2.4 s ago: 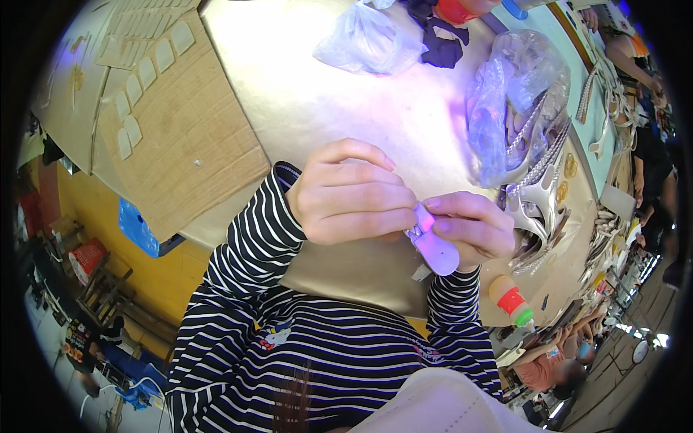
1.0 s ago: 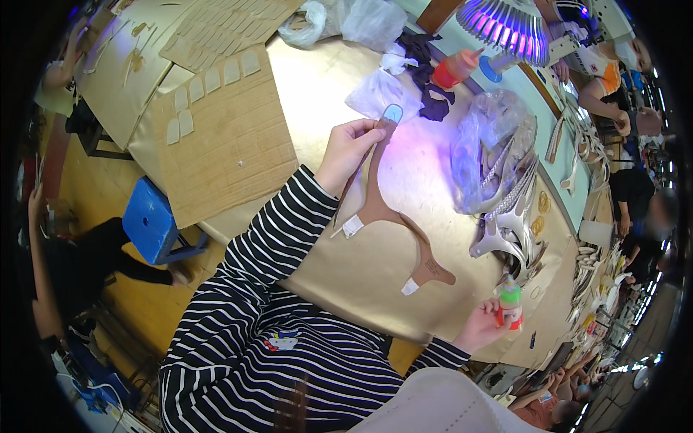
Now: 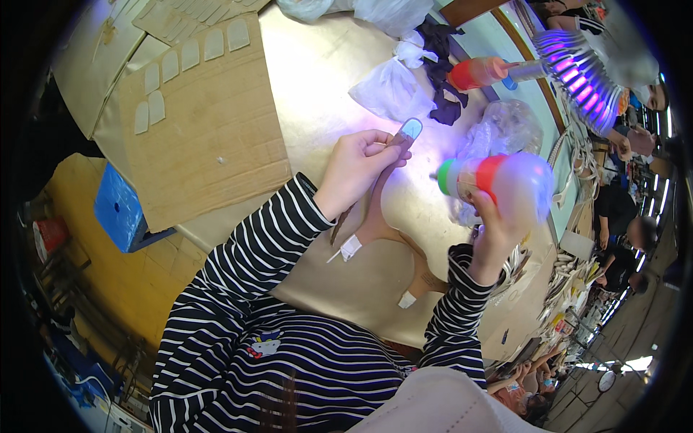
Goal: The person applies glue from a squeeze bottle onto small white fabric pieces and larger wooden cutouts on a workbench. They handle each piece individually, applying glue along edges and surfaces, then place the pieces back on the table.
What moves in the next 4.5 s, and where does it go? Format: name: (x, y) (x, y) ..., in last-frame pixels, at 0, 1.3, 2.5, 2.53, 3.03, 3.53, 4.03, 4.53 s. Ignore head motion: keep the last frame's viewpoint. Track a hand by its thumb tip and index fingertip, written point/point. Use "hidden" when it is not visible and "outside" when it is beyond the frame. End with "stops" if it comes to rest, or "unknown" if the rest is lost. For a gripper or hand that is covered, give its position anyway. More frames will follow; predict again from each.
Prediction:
glue squeeze bottle with green cap and red band: (498, 181) (483, 204) (484, 204) (481, 202) (496, 198) (486, 198) (492, 200) (492, 201)
left hand: (396, 147)/(402, 144) (405, 162)/(410, 150) stops
right hand: (467, 188)/(505, 167) (462, 229)/(503, 178) (459, 230)/(506, 179) (458, 226)/(506, 177) (472, 217)/(508, 178) (455, 220)/(513, 177) (466, 217)/(512, 180) (470, 220)/(516, 178)

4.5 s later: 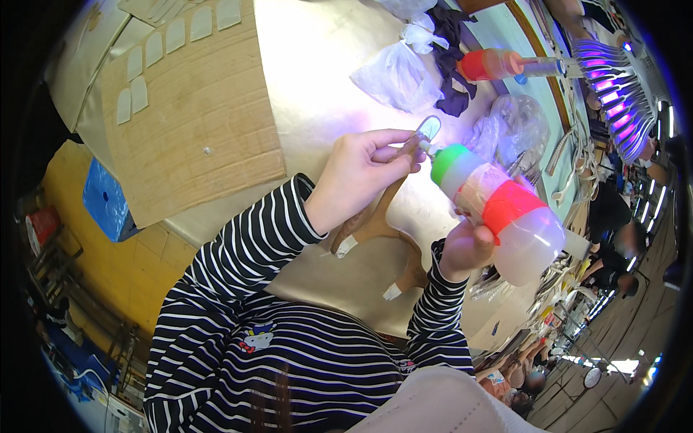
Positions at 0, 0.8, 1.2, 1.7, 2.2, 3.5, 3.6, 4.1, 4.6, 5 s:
glue squeeze bottle with green cap and red band: (499, 206) (494, 196) (496, 202) (482, 210) (487, 210) (528, 220) (542, 227) (544, 268) (521, 229) (516, 196)
brown branched strap cutout with white tabs: (375, 225) (373, 226) (373, 223) (374, 225) (373, 224) (374, 221) (375, 219) (432, 218) (435, 209) (404, 197)
left hand: (410, 159)/(418, 140) (407, 161)/(413, 136) (406, 160)/(413, 134) (407, 160)/(414, 136) (408, 160)/(413, 136) (408, 156)/(415, 136) (407, 156)/(414, 139) (444, 174)/(460, 148) (433, 168)/(438, 149) (427, 139)/(433, 120)
right hand: (478, 231)/(525, 182) (466, 225)/(527, 177) (470, 229)/(522, 179) (440, 236)/(515, 180) (453, 241)/(520, 182) (535, 261)/(543, 203) (558, 269)/(551, 215) (556, 293)/(552, 254) (543, 257)/(531, 220) (544, 231)/(529, 188)

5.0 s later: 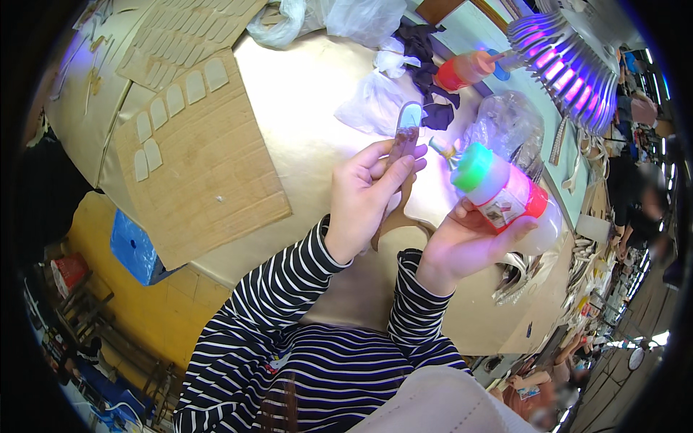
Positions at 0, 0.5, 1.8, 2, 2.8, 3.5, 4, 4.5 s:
glue squeeze bottle with green cap and red band: (507, 196) (500, 201) (491, 199) (486, 204) (509, 206) (561, 248) (499, 216) (485, 209)
left hand: (407, 160)/(412, 140) (410, 165)/(414, 143) (407, 164)/(408, 142) (407, 165)/(409, 139) (410, 160)/(418, 145) (420, 171)/(428, 157) (420, 173)/(426, 154) (417, 172)/(421, 153)
right hand: (538, 225)/(521, 184) (520, 223)/(510, 187) (509, 224)/(501, 183) (500, 232)/(496, 187) (543, 240)/(520, 193) (570, 291)/(574, 237) (472, 241)/(529, 198) (440, 230)/(521, 190)

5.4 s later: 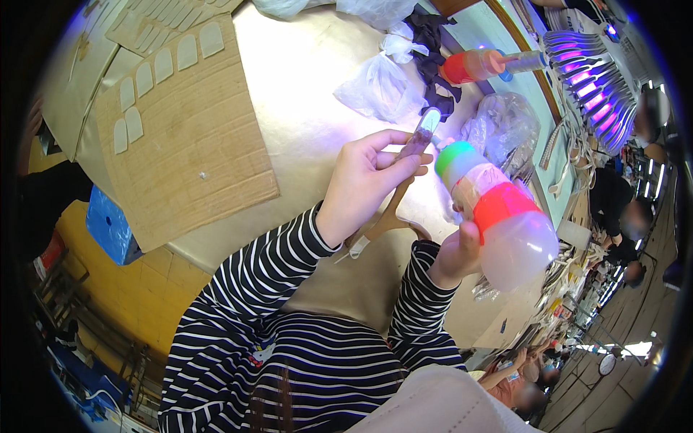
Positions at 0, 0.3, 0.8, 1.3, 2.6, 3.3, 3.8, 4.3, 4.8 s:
glue squeeze bottle with green cap and red band: (497, 207) (538, 233) (548, 256) (541, 243) (508, 205) (539, 243) (539, 245) (503, 207) (477, 210)
brown branched strap cutout with white tabs: (389, 220) (416, 222) (438, 243) (389, 212) (385, 210) (425, 240) (390, 202) (374, 198) (375, 201)
left hand: (416, 159)/(422, 146) (419, 183)/(428, 165) (427, 238)/(441, 220) (409, 154)/(406, 134) (400, 134)/(404, 125) (421, 218)/(431, 211) (412, 157)/(414, 144) (398, 135)/(399, 126) (400, 141)/(397, 133)
right hand: (466, 227)/(529, 199) (545, 258)/(544, 216) (565, 292)/(555, 245) (563, 277)/(549, 232) (536, 236)/(520, 193) (560, 275)/(546, 232) (562, 275)/(548, 233) (514, 240)/(514, 193) (445, 240)/(499, 197)

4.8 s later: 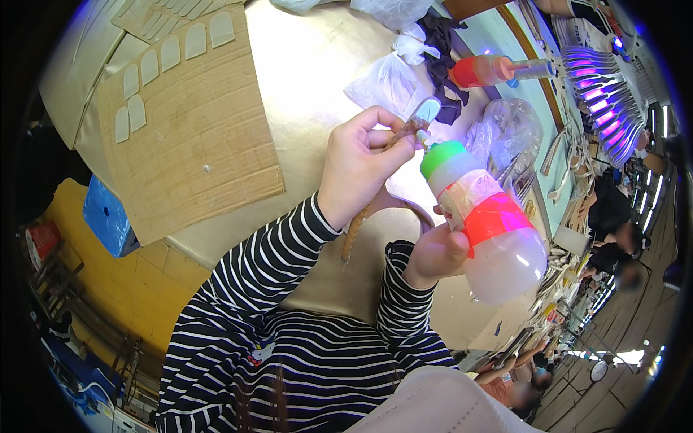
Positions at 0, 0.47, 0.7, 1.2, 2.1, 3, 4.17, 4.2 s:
glue squeeze bottle with green cap and red band: (484, 213) (466, 218) (479, 222) (476, 225) (483, 221) (458, 230) (470, 225) (471, 224)
right hand: (454, 241)/(504, 201) (395, 235)/(500, 200) (417, 246)/(514, 206) (409, 249)/(507, 205) (453, 263)/(528, 221) (395, 267)/(497, 212) (408, 259)/(517, 210) (407, 256)/(515, 209)

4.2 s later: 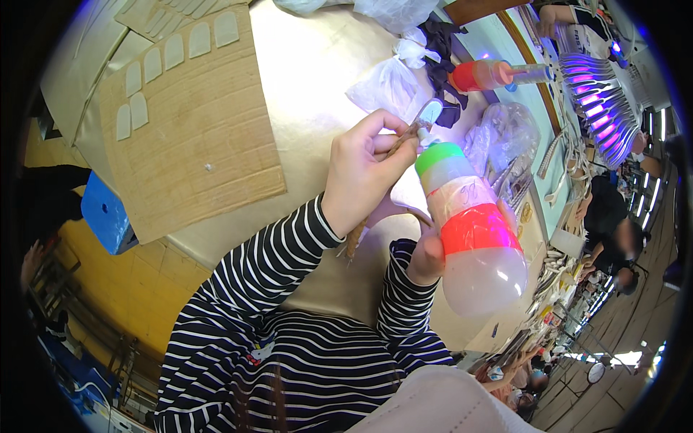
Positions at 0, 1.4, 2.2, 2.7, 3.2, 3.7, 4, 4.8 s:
glue squeeze bottle with green cap and red band: (470, 220) (508, 196) (512, 191) (521, 181) (511, 181) (517, 166) (514, 164) (524, 159)
left hand: (413, 143)/(408, 139) (416, 144)/(416, 117) (418, 145)/(419, 113) stops
right hand: (408, 251)/(513, 206) (480, 214)/(525, 180) (484, 212)/(537, 178) (479, 191)/(533, 174) (477, 178)/(532, 168) (488, 162)/(529, 159) (498, 158)/(535, 152) (518, 153)/(544, 146)

